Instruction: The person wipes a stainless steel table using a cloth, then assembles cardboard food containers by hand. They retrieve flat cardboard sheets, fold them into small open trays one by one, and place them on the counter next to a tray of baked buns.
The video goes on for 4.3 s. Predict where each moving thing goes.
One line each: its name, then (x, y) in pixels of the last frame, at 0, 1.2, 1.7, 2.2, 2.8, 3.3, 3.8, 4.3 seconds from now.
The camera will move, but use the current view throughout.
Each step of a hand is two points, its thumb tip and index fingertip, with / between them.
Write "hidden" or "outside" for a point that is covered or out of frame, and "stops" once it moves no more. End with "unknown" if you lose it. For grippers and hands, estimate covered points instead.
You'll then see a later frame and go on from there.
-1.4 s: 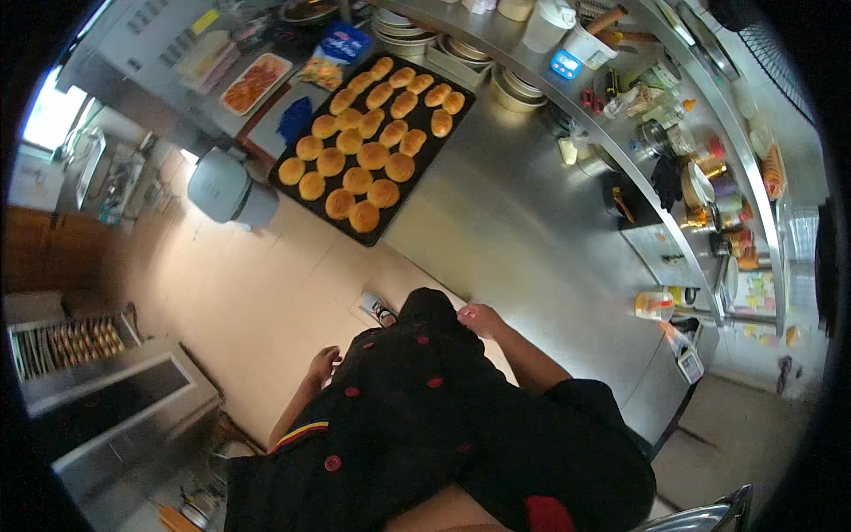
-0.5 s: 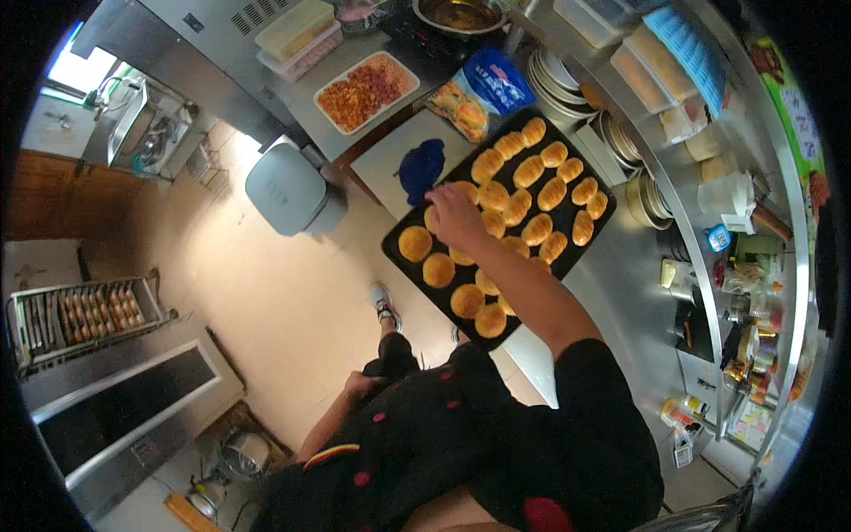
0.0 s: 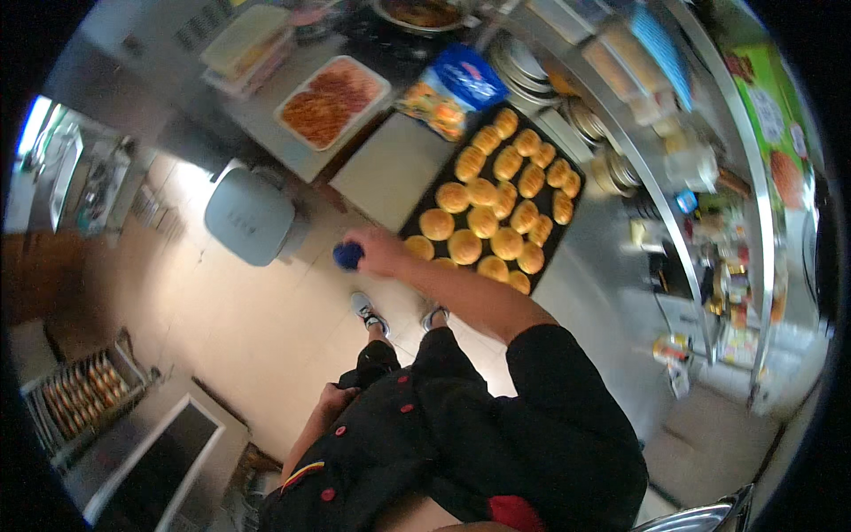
blue cloth: (348, 254) (525, 331) (509, 327) (563, 328) (427, 252) (402, 164) stops
left hand: (357, 390)/(341, 394) (348, 395)/(342, 388) (382, 380)/(371, 375) (373, 304)/(372, 299) (345, 343)/(339, 337) (331, 369)/(337, 354) (347, 326)/(342, 319) (350, 323)/(348, 322)
right hand: (363, 261)/(351, 245) (536, 348)/(533, 340) (510, 348)/(515, 337) (551, 332)/(563, 329) (421, 269)/(435, 237) (443, 304)/(446, 296) (486, 323)/(490, 319) (479, 324)/(475, 324)

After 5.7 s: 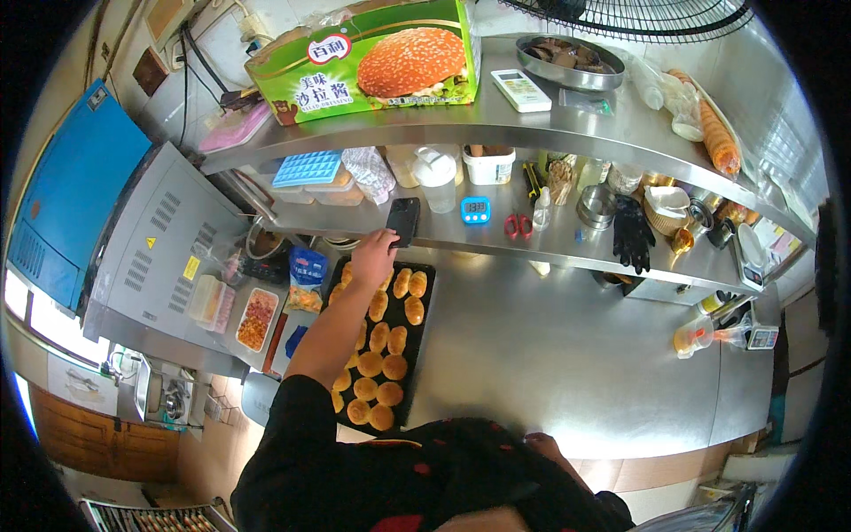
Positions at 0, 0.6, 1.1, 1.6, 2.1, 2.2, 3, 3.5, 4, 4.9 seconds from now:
green cardboard box: (370, 66) (370, 66) (361, 57) (337, 102) (426, 368) (473, 380) (516, 393) stops
stack of cow-print cardboard sheets: hidden hidden hidden hidden hidden hidden (498, 427) (475, 373) (457, 412) (457, 432)
left hand: (395, 249)/(394, 239) (397, 425)/(395, 422) (361, 438)/(362, 432) (353, 443)/(359, 433) (335, 352)/(374, 347) (381, 367)/(419, 366) (438, 410)/(428, 396) (483, 379)/(455, 335) (468, 420)/(453, 357) (463, 442)/(441, 381)
right hand: (526, 441)/(526, 438) (498, 337)/(496, 319) (360, 56)/(373, 23) (332, 104)/(340, 70) (457, 453)/(458, 448) (503, 444)/(505, 440) (521, 439)/(520, 428) (473, 395)/(478, 375) (438, 457)/(468, 395) (442, 471)/(460, 413)

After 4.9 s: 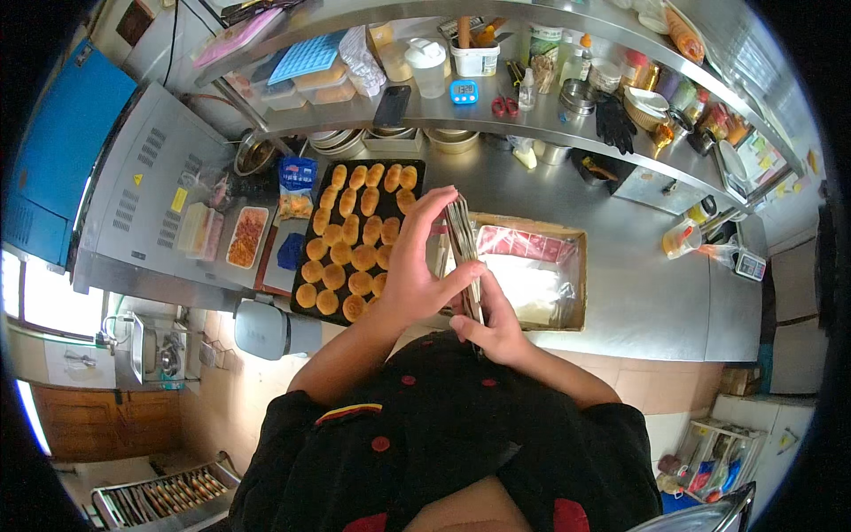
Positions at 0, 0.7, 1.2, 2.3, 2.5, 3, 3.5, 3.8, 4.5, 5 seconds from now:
stack of cow-print cardboard sheets: (467, 266) (543, 249) (564, 248) (529, 246) (550, 233) (586, 242) (530, 176) (516, 162) (445, 144) (511, 137)
left hand: (476, 265)/(449, 193) (500, 264)/(473, 198) (511, 262)/(484, 194) (466, 289)/(472, 281) (453, 291)/(453, 292) (453, 283)/(454, 281) (442, 282)/(442, 280) (419, 323)/(414, 317) (453, 231)/(445, 231) (470, 225)/(468, 221)
right hand: (452, 325)/(466, 258) (475, 324)/(483, 259) (484, 322)/(489, 257) (488, 307)/(476, 268) (509, 297)/(479, 277) (532, 296)/(521, 309) (524, 263)/(515, 238) (525, 202)/(522, 190) (471, 227)/(462, 224) (511, 226)/(502, 223)

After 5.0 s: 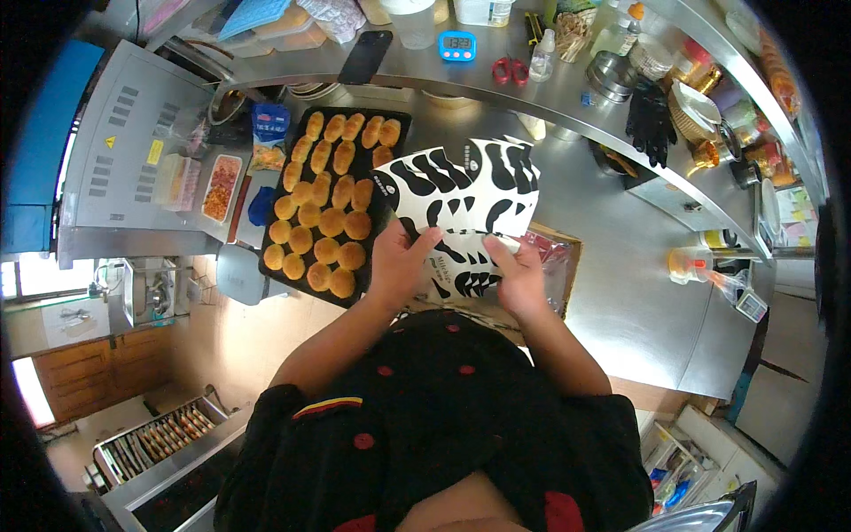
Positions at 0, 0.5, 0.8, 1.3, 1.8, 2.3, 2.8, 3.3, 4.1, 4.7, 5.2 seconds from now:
stack of cow-print cardboard sheets: (460, 213) (447, 219) (461, 216) (488, 168) (469, 176) stops
stack of clear plastic bags: (499, 382) (499, 382) (499, 382) (499, 382) (499, 382) (426, 283) (358, 321) (246, 344) (143, 404) (547, 519) (748, 364)
left hand: (436, 230)/(436, 221) (422, 234)/(418, 208) (449, 237)/(439, 203) (367, 294)/(360, 279) (395, 301)/(390, 274) (380, 299)/(376, 284) (429, 265)/(421, 249) (386, 305)/(388, 288) (268, 353)/(265, 341) (439, 86)/(444, 71) unknown
right hand: (487, 239)/(478, 229) (466, 249)/(463, 236) (445, 258)/(448, 233) (508, 164)/(509, 146) (500, 288)/(511, 257) (499, 286)/(502, 276) (487, 250)/(484, 247) (475, 254)/(470, 244) (336, 295)/(334, 289) (550, 318)/(545, 296) (585, 299)/(578, 287)

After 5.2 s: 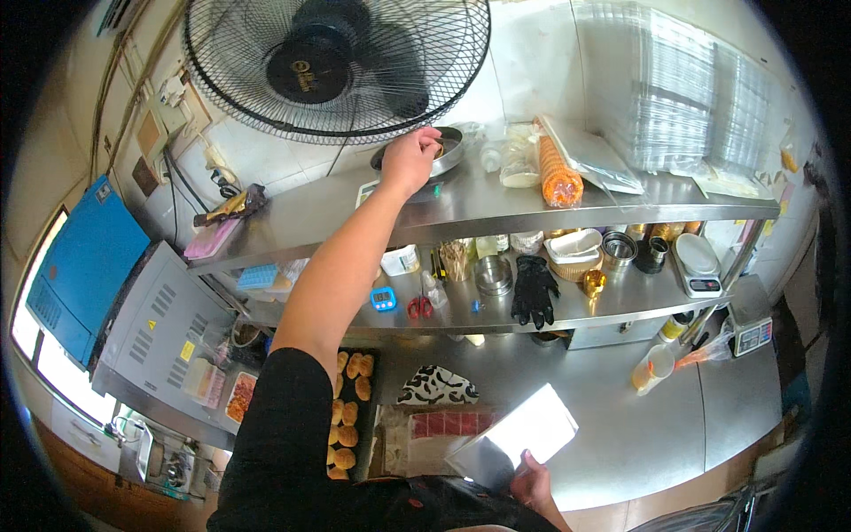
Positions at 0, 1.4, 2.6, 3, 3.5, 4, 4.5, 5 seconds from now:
stack of clear plastic bags: (513, 438) (409, 431) (453, 438) (423, 422) (409, 427) (438, 436) (451, 427) (425, 415)
clear plastic bag: hidden hidden (416, 396) (399, 355) stops
clear plastic bag: hidden hidden hidden hidden (417, 415) (407, 406) (427, 392) (418, 366)
left hand: (433, 145)/(435, 137) (376, 441)/(373, 441) (398, 388)/(402, 390) (411, 421)/(408, 419) (394, 415)/(397, 424) (391, 393)/(397, 401) (411, 395)/(407, 388) (415, 423)/(423, 409)
right hand: (525, 454)/(522, 447) (425, 442)/(425, 438) (486, 440)/(489, 433) (449, 427)/(450, 421) (442, 430)/(445, 424) (480, 446)/(480, 437) (498, 439)/(497, 430) (477, 429)/(477, 419)

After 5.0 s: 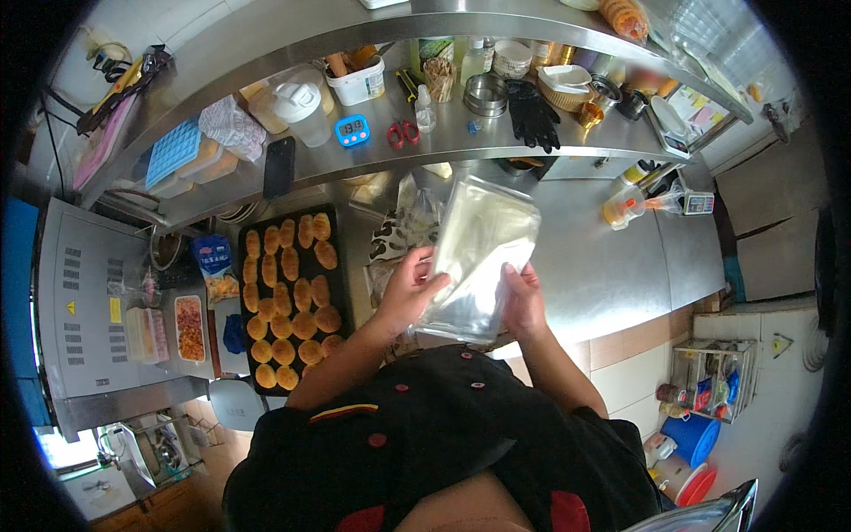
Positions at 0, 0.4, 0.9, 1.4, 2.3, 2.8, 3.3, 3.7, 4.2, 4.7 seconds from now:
stack of clear plastic bags: (479, 258) (461, 272) (464, 275) (465, 274) (510, 279) (489, 280) (472, 281) (500, 278) (490, 275) (471, 280)
clear plastic bag: hidden (445, 268) (449, 274) (459, 260) (410, 280) (436, 205) stops
clear plastic bag: hidden hidden hidden hidden hidden hidden (458, 270) (401, 240) (421, 231) hidden
left hand: (442, 274)/(440, 255) (415, 281)/(410, 277) (400, 279)/(405, 291) (407, 274)/(411, 282) (372, 253)/(377, 258) (427, 261)/(430, 276) (425, 275)/(426, 282) (380, 251)/(394, 256) (436, 264)/(437, 273) (420, 277)/(425, 281)
right hand: (509, 266)/(505, 255) (485, 277)/(482, 262) (482, 285)/(482, 270) (484, 280)/(483, 269) (527, 283)/(528, 273) (511, 289)/(511, 277) (493, 287)/(495, 274) (517, 284)/(516, 276) (507, 284)/(508, 274) (488, 283)/(490, 269)

